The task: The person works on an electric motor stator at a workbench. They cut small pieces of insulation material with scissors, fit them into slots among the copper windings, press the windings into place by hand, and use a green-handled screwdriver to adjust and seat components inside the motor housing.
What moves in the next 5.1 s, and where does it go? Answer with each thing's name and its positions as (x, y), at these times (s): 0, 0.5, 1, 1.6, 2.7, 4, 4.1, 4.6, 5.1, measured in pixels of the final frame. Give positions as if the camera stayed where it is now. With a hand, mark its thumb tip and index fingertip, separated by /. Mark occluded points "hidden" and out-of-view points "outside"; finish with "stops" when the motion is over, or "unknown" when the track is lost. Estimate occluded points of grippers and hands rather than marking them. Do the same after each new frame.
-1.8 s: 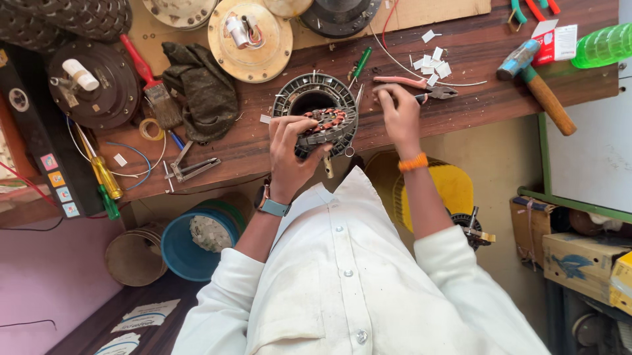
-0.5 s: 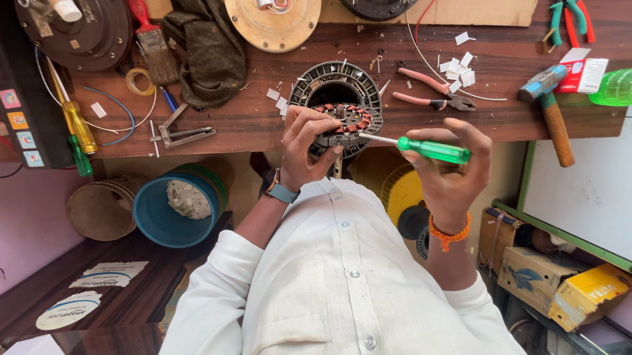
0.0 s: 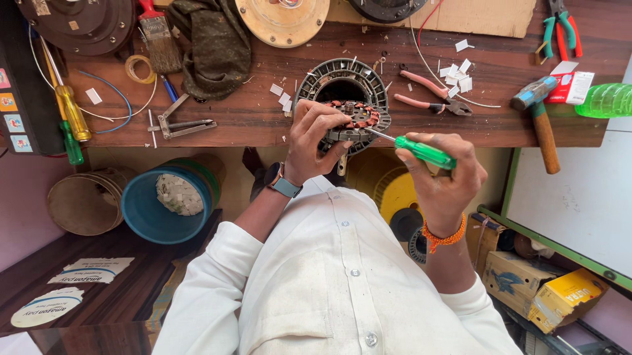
stator with copper windings and shaft: (352, 121) (355, 123) (354, 112) (344, 109) (344, 119) (348, 128) (350, 130) (350, 124) (344, 122)
green-handled screwdriver: (415, 148) (389, 135) (442, 141) (386, 143) (429, 161) (376, 156) (378, 159) (383, 144) (400, 156)
left hand: (354, 141)/(346, 119) (343, 138)/(346, 118) (343, 126)/(341, 103) (338, 123)/(331, 101) (333, 136)/(346, 113) (351, 143)/(343, 125) (353, 146)/(345, 128) (354, 141)/(345, 123) (331, 140)/(340, 123)
right hand: (397, 149)/(427, 139) (370, 137)/(392, 126) (444, 137)/(453, 127) (368, 138)/(385, 130) (423, 156)/(425, 151) (353, 140)/(361, 125) (353, 145)/(363, 128) (357, 137)/(365, 122) (384, 142)/(379, 138)

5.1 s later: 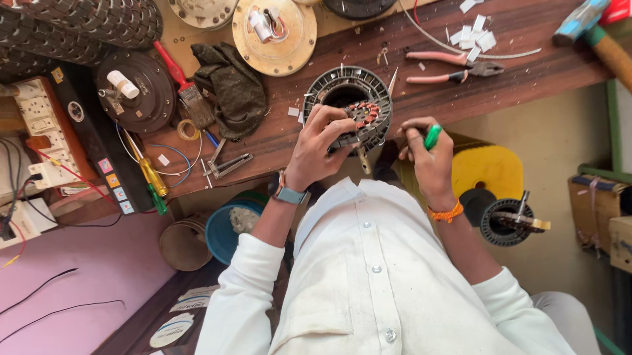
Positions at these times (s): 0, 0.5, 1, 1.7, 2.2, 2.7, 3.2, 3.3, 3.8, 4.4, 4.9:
stator with copper windings and shaft: (359, 123) (364, 112) (373, 109) (345, 116) (329, 108) (334, 107) (337, 108) (339, 109) (344, 106) (346, 99) (341, 107)
green-handled screwdriver: (431, 139) (406, 136) (407, 140) (447, 136) (402, 71) (452, 29) (370, 70) (371, 62) (382, 96) (448, 51) (411, 77)
round slotted motor housing: (347, 106) (347, 106) (347, 106) (357, 118) (341, 129) stops
left hand: (354, 143)/(355, 126) (359, 134)/(349, 108) (366, 130)/(354, 115) (325, 117)/(357, 104) (349, 125)/(316, 104) (337, 121)/(325, 86) (336, 118)/(326, 93) (338, 118)/(327, 93) (348, 110)/(337, 93) (348, 94)/(335, 90) (343, 110)/(329, 101)
right hand: (410, 129)/(405, 127) (376, 130)/(374, 129) (383, 129)/(378, 125) (432, 114)/(433, 113) (378, 69)/(397, 55) (471, 16)/(453, 16) (366, 85)/(359, 55) (368, 72)/(361, 42) (375, 103)/(357, 98) (444, 51)/(435, 38) (399, 92)/(399, 70)

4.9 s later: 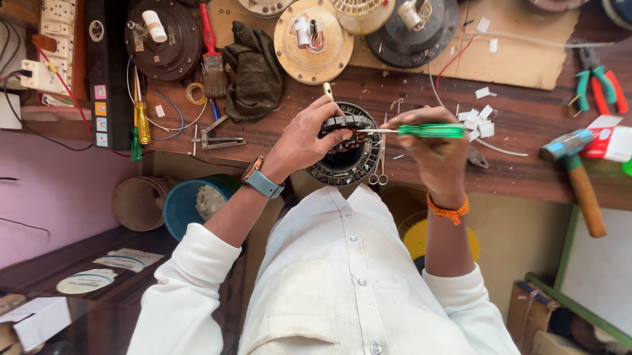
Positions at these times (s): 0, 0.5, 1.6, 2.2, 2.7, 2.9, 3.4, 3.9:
stator with copper windings and shaft: (348, 131) (349, 127) (350, 135) (368, 128) (364, 126) stops
green-handled screwdriver: (417, 130) (406, 104) (375, 129) (420, 128) (421, 107) (419, 103) (424, 109) (421, 109)
left hand: (348, 135)/(338, 122) (351, 134)/(343, 112) (361, 141)/(357, 121) (366, 138)/(365, 118) (364, 132)/(362, 117) (364, 132)/(359, 116) (362, 131)/(357, 117) (359, 132)/(356, 115)
right hand: (402, 139)/(409, 120) (393, 113)/(395, 99) (359, 137)/(370, 126) (401, 131)/(410, 117) (406, 111)/(411, 97) (408, 107)/(410, 96) (416, 112)/(418, 99) (408, 113)/(411, 98)

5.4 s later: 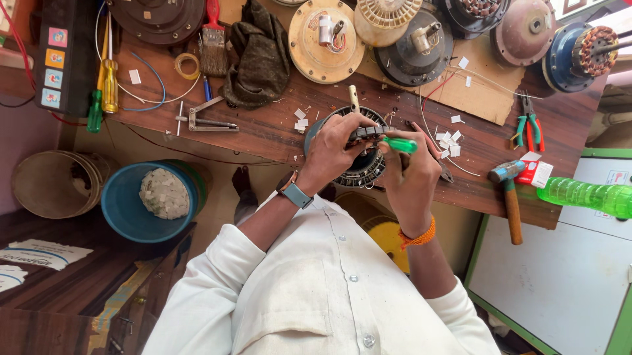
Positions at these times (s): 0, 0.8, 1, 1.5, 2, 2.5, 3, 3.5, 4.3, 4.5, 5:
green-handled screwdriver: (395, 144) (414, 136) (409, 116) (416, 123) (389, 163) (406, 168) (389, 137) (387, 125) (404, 133) stops
small white insulation piece: hidden hidden hidden hidden hidden hidden hidden hidden (373, 191) (364, 185) (350, 175)
small metal scissors: (373, 175) (373, 175) (373, 175) (373, 175) (373, 175) (373, 175) (373, 175) (372, 165) (380, 165) stops
left hand: (369, 142)/(372, 125) (370, 138)/(372, 120) (369, 139)/(371, 120) (372, 139)/(372, 120) (373, 138)/(376, 121) (348, 146)/(343, 116) (279, 152)/(279, 150) (278, 149)/(278, 147) (370, 187)/(378, 176) (363, 181)/(368, 178) (351, 165)/(348, 163)
right hand: (385, 141)/(393, 135) (400, 134)/(403, 128) (390, 118)/(396, 111) (398, 123)/(407, 116) (379, 147)/(389, 140) (395, 165)/(407, 161) (375, 135)/(385, 123) (367, 131)/(373, 118) (384, 188)/(377, 141) (375, 180)/(376, 140) (356, 180)/(357, 168)

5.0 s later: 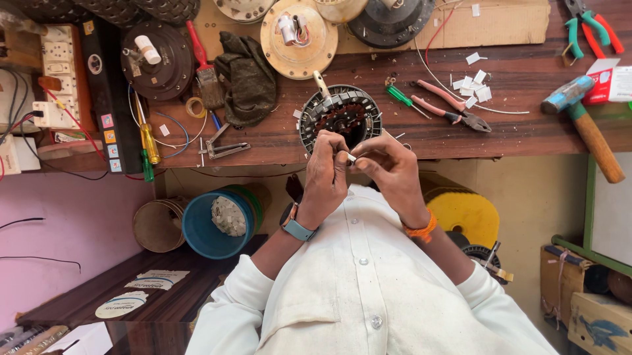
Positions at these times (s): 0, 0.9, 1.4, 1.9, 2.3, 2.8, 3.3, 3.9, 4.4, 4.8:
small white insulation piece: (352, 159) (359, 145) (352, 145) (350, 147) (349, 139) (356, 150) (353, 150) (388, 106) (357, 98) (355, 94)
left hand: (347, 149)/(344, 148) (355, 143)/(356, 146) (351, 150)/(349, 143) (348, 157)/(342, 153) (346, 150)/(344, 135) (354, 160)/(348, 153) (350, 161)/(347, 138) (340, 121)/(318, 81) (346, 116)/(341, 92) (344, 107)/(343, 93)
right hand: (359, 161)/(359, 149) (360, 150)/(365, 143) (358, 147)/(356, 141) (357, 147)/(354, 147) (358, 136)/(355, 133) (360, 150)/(362, 151) (359, 148)/(358, 148) (394, 103)/(391, 96) (367, 99)/(363, 92) (367, 102)/(362, 96)

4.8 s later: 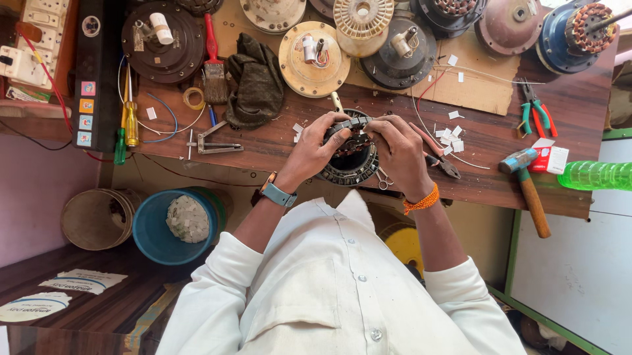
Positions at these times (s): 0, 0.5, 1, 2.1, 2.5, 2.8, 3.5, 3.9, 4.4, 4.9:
small white insulation piece: (362, 122) (365, 130) (358, 142) hidden hidden hidden (394, 129) (390, 144) (376, 150) (383, 156)
left hand: (350, 132)/(348, 119) (350, 138)/(347, 123) (353, 145)/(352, 120) (354, 145)/(353, 122) (352, 144)/(353, 123) (353, 145)/(355, 119) (353, 135)/(346, 123) (348, 136)/(344, 123) (343, 144)/(334, 123) (320, 143)/(340, 132)
right hand: (371, 132)/(368, 125) (370, 132)/(371, 125) (364, 144)/(366, 141) (367, 146)/(366, 144) (362, 145)/(362, 145) (367, 158)/(362, 155) (403, 127)/(403, 125) (395, 143)/(398, 142) (380, 150)/(385, 149) (389, 157)/(390, 156)

